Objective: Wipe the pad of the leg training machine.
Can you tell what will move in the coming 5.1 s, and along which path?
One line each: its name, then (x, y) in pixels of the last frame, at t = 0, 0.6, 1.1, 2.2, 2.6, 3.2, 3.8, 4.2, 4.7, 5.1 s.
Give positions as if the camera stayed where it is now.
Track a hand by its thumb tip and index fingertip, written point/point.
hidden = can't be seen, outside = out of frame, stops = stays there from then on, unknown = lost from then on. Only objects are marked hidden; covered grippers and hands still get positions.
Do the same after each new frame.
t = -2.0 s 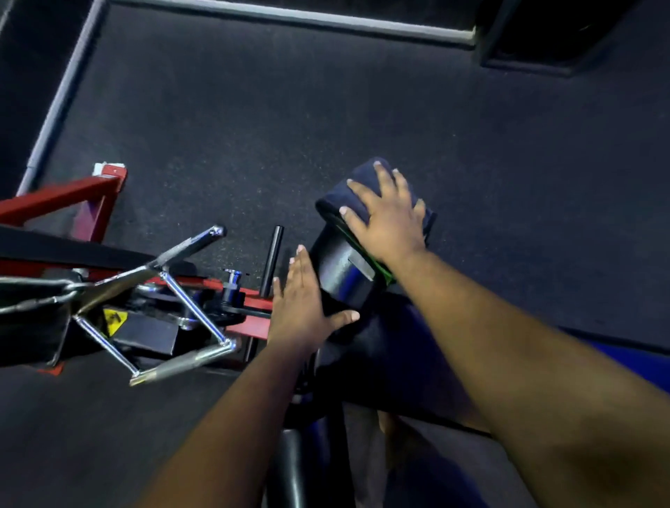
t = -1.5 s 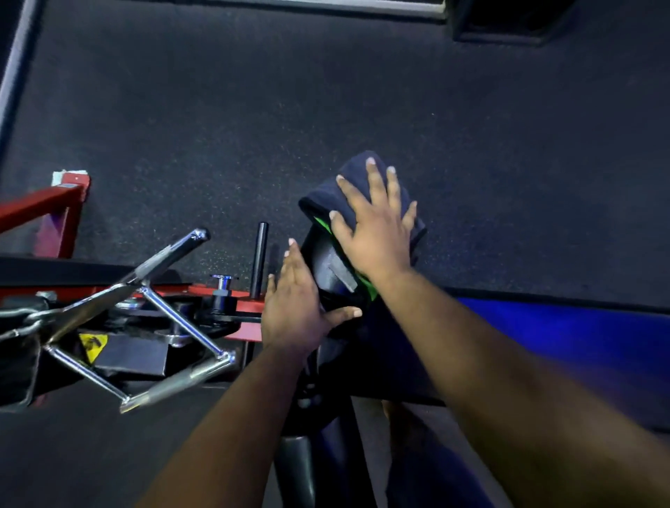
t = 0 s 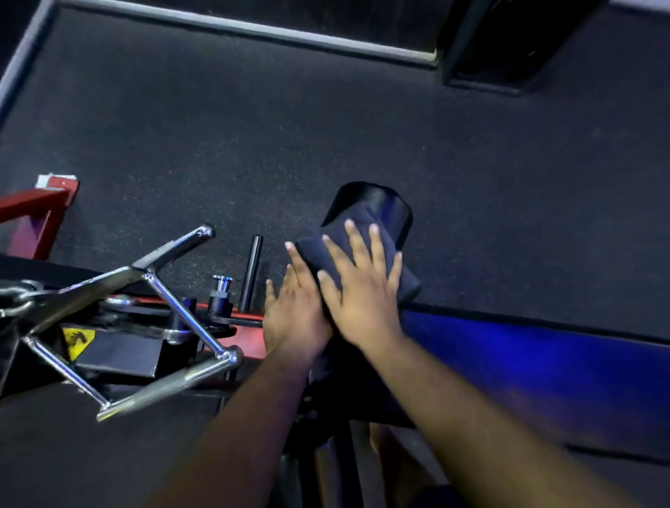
dark grey and green cleaning cloth: (356, 257) (365, 264) (374, 286) (369, 220) (374, 262) (394, 246) (405, 327) (404, 491) hidden hidden
left hand: (333, 293)/(282, 241) (321, 296)/(301, 247) (325, 310)/(297, 249) (356, 319)/(291, 243) (340, 310)/(291, 243) (355, 321)/(293, 243) (415, 338)/(370, 304) outside/(364, 478) unknown
right hand: (323, 272)/(329, 235) (345, 264)/(367, 229) (388, 261)/(404, 251) (327, 210)/(329, 187) (376, 238)/(398, 215) (413, 214)/(420, 214) (423, 301)/(419, 262) (413, 440)/(411, 326) unknown

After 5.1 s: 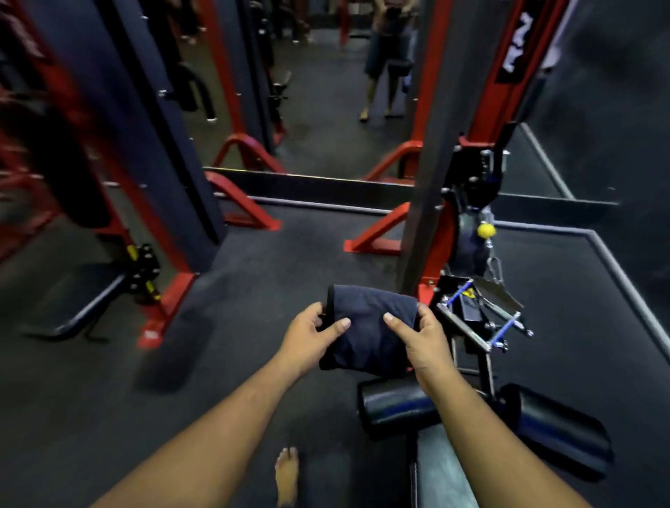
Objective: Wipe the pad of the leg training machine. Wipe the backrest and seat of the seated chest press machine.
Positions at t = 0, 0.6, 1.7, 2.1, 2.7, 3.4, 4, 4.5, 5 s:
dark grey and green cleaning cloth: (368, 328) (146, 446) outside outside outside outside outside outside outside
left hand: (344, 324)/(337, 319) (100, 432)/(90, 417) outside outside outside outside outside outside outside
right hand: (381, 317)/(391, 308) (160, 395)/(170, 383) outside outside outside outside outside outside outside

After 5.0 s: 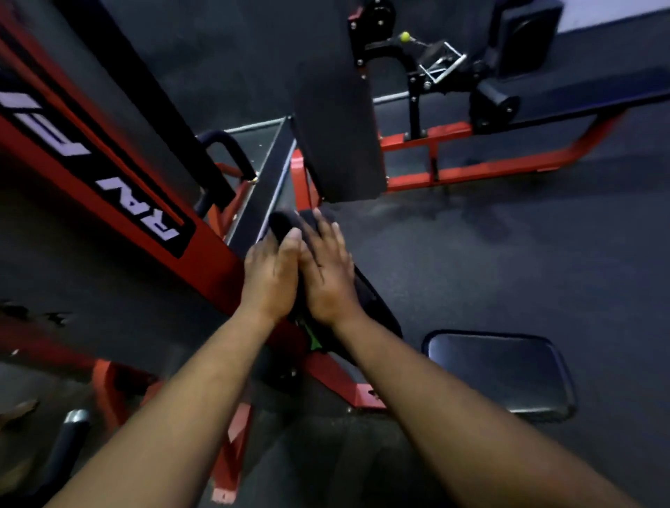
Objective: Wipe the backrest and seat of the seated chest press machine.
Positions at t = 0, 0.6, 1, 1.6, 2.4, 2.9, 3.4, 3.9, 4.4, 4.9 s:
dark grey and green cleaning cloth: (312, 267) (354, 276) (367, 295) (365, 312) (361, 330) (376, 321) (400, 347) (357, 308) (298, 247) (307, 253)
left hand: (297, 234)/(300, 229) (340, 253)/(310, 207) (339, 252)/(310, 212) (328, 246)/(307, 205) (341, 269)/(328, 220) (347, 312)/(339, 271) (347, 308)/(341, 273) (361, 302)/(365, 247) (278, 228)/(255, 181) (279, 215)/(273, 182)
right hand: (298, 241)/(300, 210) (349, 244)/(338, 251) (366, 270)/(359, 267) (366, 285)/(374, 268) (362, 324)/(370, 296) (377, 290)/(378, 280) (399, 318)/(396, 326) (355, 297)/(361, 268) (284, 228)/(287, 211) (291, 250)/(297, 220)

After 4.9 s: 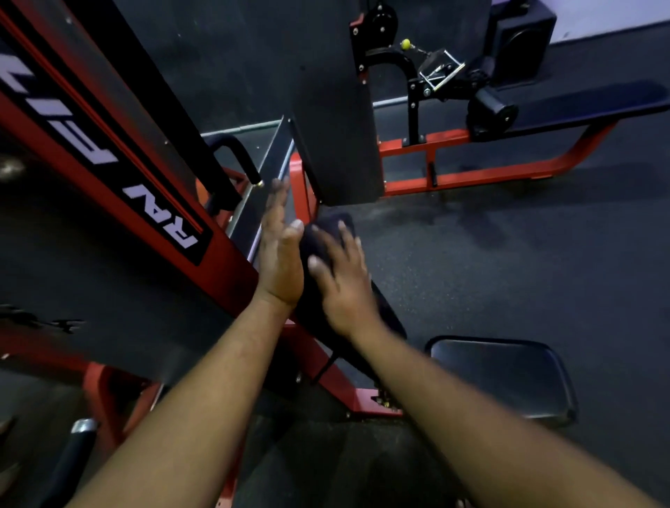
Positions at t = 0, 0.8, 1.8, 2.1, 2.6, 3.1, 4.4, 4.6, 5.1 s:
dark grey and green cleaning cloth: (327, 262) (359, 303) (403, 346) (387, 332) (371, 333) (480, 361) (480, 353) (472, 347) (480, 348)
left hand: (302, 224)/(293, 190) (364, 253)/(356, 216) (362, 267)/(362, 273) (365, 264)/(367, 261) (376, 274)/(374, 249) (449, 335)/(435, 320) (476, 387)/(447, 366) stops
right hand: (312, 259)/(315, 228) (358, 277)/(366, 252) (400, 317)/(399, 324) (383, 314)/(383, 315) (382, 299)/(384, 274) (486, 344)/(496, 336) (469, 365)/(460, 343) (463, 359)/(450, 340) (470, 364)/(456, 343)

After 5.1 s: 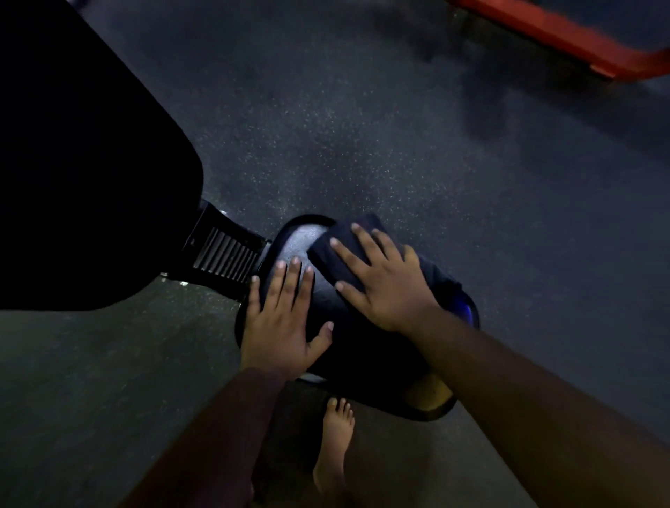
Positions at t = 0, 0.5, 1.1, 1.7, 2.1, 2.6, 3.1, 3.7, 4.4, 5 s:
dark grey and green cleaning cloth: (372, 267) (356, 265) (329, 255) (375, 290) (400, 369) (365, 375) (295, 335) (281, 340) (309, 330) (407, 367)
left hand: (325, 321)/(302, 268) (326, 322)/(293, 266) (345, 337)/(299, 334) (358, 368)/(312, 370) (422, 423)/(377, 448) (431, 451)/(395, 477) (375, 386)/(338, 421) (371, 375)/(336, 405) (372, 381)/(337, 418) (424, 452)/(381, 476)
right hand: (340, 284)/(338, 241) (315, 282)/(309, 237) (295, 278)/(271, 244) (358, 318)/(324, 293) (404, 413)/(362, 420) (386, 426)/(355, 424) (305, 371)/(261, 376) (286, 382)/(247, 384) (326, 371)/(278, 374) (448, 397)/(407, 418)

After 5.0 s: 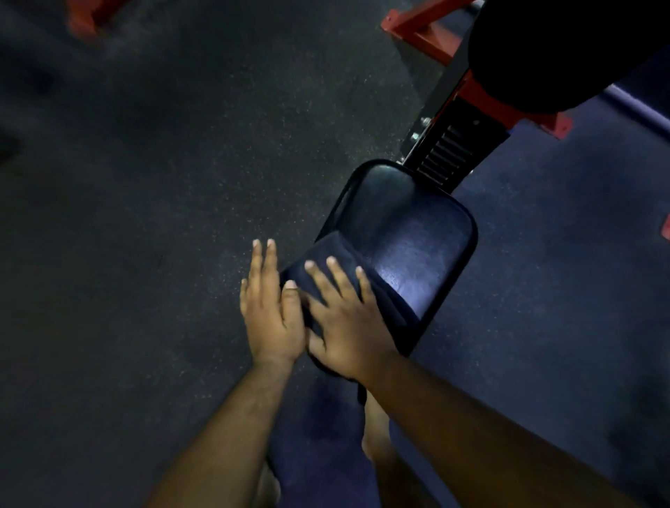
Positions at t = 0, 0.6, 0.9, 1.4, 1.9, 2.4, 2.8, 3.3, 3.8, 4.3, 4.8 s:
dark grey and green cleaning cloth: (340, 293) (445, 269) (432, 296) (417, 286) (422, 252) (362, 248) (397, 348) (308, 465) hidden hidden hidden
left hand: (286, 277)/(267, 242) (372, 279)/(356, 236) (370, 285)/(356, 239) (366, 285)/(348, 237) (366, 285)/(346, 237) (328, 265)/(303, 225) (333, 328)/(302, 290) (294, 481)/(291, 463) unknown
right hand: (306, 329)/(295, 286) (424, 257)/(443, 226) (406, 291)/(430, 262) (385, 296)/(402, 257) (392, 261)/(398, 222) (318, 271)/(309, 236) (382, 388)/(347, 364) outside/(301, 412) unknown

